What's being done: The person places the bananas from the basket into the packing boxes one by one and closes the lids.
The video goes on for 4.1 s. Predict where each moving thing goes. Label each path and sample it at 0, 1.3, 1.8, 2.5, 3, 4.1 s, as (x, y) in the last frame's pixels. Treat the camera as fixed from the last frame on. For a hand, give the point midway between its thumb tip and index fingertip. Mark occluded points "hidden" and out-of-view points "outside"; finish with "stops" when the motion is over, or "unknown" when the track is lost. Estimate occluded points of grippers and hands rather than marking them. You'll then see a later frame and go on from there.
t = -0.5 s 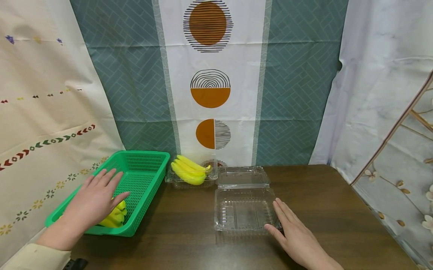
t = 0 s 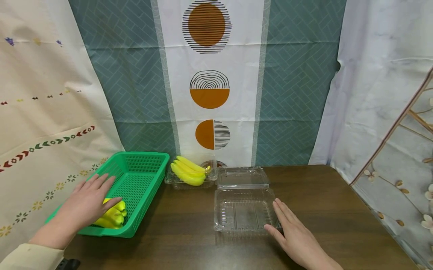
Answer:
yellow banana bunch: (110, 215) (110, 214) (109, 214) (110, 213) (113, 210) (118, 206)
left hand: (115, 190) (109, 202) (105, 208) (106, 211) (108, 209) (115, 206)

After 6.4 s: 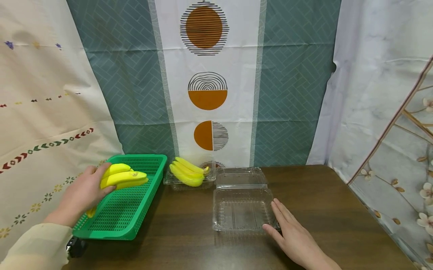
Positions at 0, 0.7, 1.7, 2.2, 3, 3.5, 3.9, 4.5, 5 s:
yellow banana bunch: (119, 178) (127, 172) (142, 169) (154, 167) (172, 166) (185, 166) (195, 167) (209, 168) (219, 170)
left hand: (110, 176) (120, 169) (137, 166) (148, 164) (167, 163) (178, 163) (189, 164) (203, 165) (212, 166)

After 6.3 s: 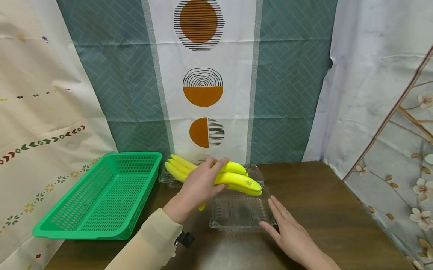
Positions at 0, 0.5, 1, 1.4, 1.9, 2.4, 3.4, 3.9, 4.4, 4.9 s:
yellow banana bunch: (231, 178) (237, 181) (241, 186) (242, 189) (243, 194) (242, 195) (243, 198) stops
left hand: (226, 174) (231, 178) (235, 182) (237, 185) (238, 190) (236, 190) (238, 193) stops

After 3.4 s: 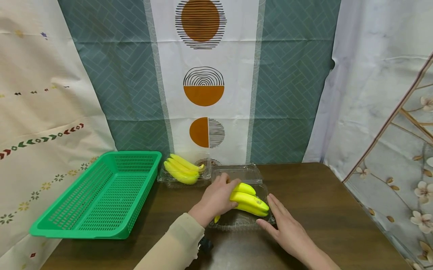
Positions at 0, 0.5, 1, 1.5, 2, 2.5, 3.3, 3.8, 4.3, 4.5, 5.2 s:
clear plastic clamshell box: (241, 211) (241, 211) (241, 211) (241, 211) (241, 211) (241, 211) (241, 211) (241, 211) (241, 211) (241, 211) (236, 201)
left hand: (238, 193) (238, 194) (238, 194) (239, 194) (242, 194) (244, 194) (228, 181) (224, 181) stops

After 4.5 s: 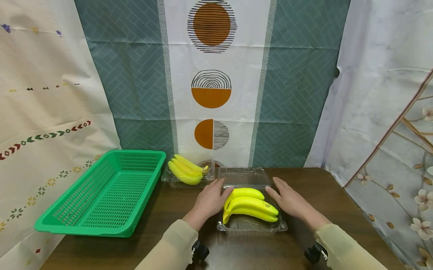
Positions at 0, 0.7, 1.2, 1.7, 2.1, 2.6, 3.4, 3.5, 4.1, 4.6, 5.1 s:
right hand: (268, 184) (266, 183) (266, 182) (267, 182) (268, 180) (267, 179) (269, 177) (269, 177) (270, 175) (271, 171) (273, 169)

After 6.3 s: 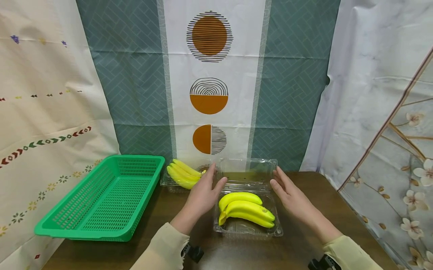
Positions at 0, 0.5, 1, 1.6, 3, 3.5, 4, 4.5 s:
clear plastic clamshell box: (247, 200) (247, 200) (247, 202) (247, 203) (247, 206) (247, 208) stops
left hand: (218, 170) (218, 172) (219, 177) (219, 180) (219, 189) (219, 192) (219, 196) (219, 201)
right hand: (273, 173) (274, 177) (275, 179) (277, 181) (278, 192) (280, 196) (280, 201) (279, 206)

